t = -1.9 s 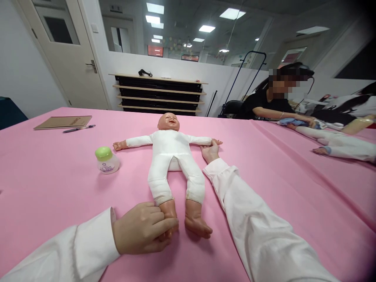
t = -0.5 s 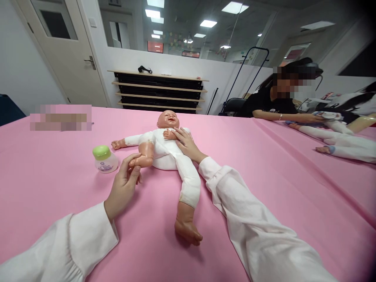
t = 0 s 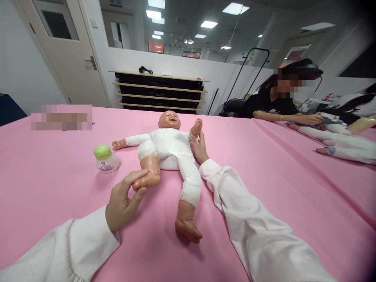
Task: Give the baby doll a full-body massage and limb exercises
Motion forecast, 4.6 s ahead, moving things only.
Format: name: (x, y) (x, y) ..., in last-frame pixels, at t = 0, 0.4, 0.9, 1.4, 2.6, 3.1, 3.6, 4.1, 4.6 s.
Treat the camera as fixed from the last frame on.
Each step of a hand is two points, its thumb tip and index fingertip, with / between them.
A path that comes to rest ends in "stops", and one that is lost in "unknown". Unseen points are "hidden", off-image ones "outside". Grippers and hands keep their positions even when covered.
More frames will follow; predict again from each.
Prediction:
left hand: (143, 186)/(146, 172) (159, 222)/(170, 210) (164, 236)/(176, 229) (159, 231)/(170, 222) (136, 175)/(134, 161) (152, 214)/(157, 200) (164, 233)/(177, 223) (138, 198)/(135, 181) (141, 168)/(140, 154)
right hand: (193, 136)/(197, 127) (215, 138)/(208, 135) (214, 138)/(210, 135) (211, 135)/(215, 134) (181, 139)/(182, 125) (215, 135)/(208, 130) (223, 139)/(212, 132) (204, 131)/(214, 127) (178, 138)/(178, 127)

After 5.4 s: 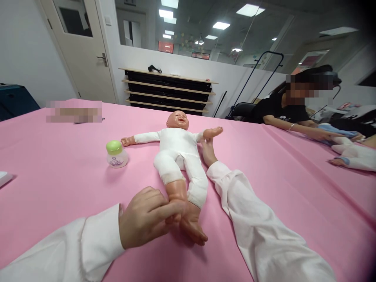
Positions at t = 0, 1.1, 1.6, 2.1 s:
left hand: (174, 215)/(183, 207) (180, 240)/(192, 237) (170, 235)/(180, 234) (170, 223)/(181, 224)
right hand: (202, 136)/(210, 127) (221, 141)/(218, 137) (223, 144)/(227, 143) (224, 145)/(229, 141)

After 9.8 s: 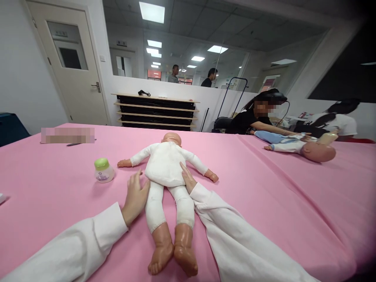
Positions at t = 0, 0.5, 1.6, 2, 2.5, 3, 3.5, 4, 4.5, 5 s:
small clear bottle with green cap: (104, 171) (102, 162) (149, 190) (121, 172) stops
left hand: (149, 179)/(145, 169) (119, 164)/(109, 150) (142, 192)/(157, 184) (128, 169)/(121, 157) (128, 170)/(122, 156) (197, 275)/(206, 231) (196, 264)/(203, 225) (190, 243)/(197, 216) (171, 163)/(181, 151) (168, 167)/(175, 158)
right hand: (182, 171)/(181, 162) (185, 171)/(184, 164) (151, 178)/(140, 185) (151, 186)/(139, 187) (154, 178)/(141, 185) (188, 214)/(161, 205) unknown

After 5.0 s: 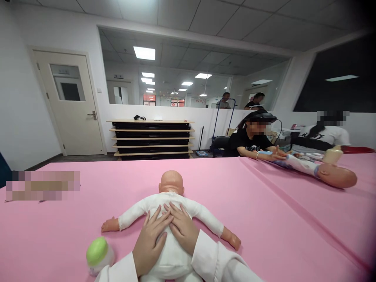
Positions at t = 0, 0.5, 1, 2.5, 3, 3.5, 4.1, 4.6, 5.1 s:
left hand: (165, 232)/(173, 215) (159, 228)/(165, 219) (161, 223)/(168, 210) (150, 213)/(153, 201) (145, 214)/(144, 197) (150, 215)/(156, 203) (149, 213)/(153, 200) (141, 210)/(136, 197) (145, 214)/(146, 202)
right hand: (169, 225)/(160, 212) (179, 216)/(176, 202) (174, 224)/(166, 210) (183, 216)/(178, 201) (189, 214)/(186, 197) (187, 213)/(188, 199) (183, 217)/(179, 202) (195, 209)/(198, 194) (188, 211)/(189, 199)

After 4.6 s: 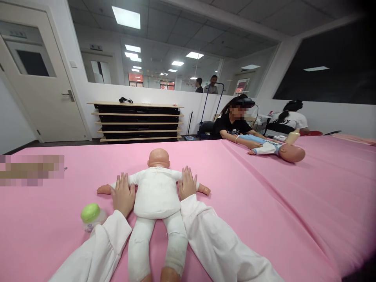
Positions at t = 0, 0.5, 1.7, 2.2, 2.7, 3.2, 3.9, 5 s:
left hand: (132, 183)/(128, 173) (137, 186)/(137, 177) (148, 193)/(154, 186) (148, 193)/(154, 186) (148, 197)/(154, 188) (150, 256)/(160, 252) (151, 247)/(158, 250) (162, 188)/(164, 178)
right hand: (180, 179)/(183, 169) (174, 182)/(175, 173) (167, 261)/(155, 259) (165, 224)/(159, 204) (170, 250)/(158, 241) (171, 250)/(162, 245) (168, 266)/(156, 257) (156, 192)/(152, 178)

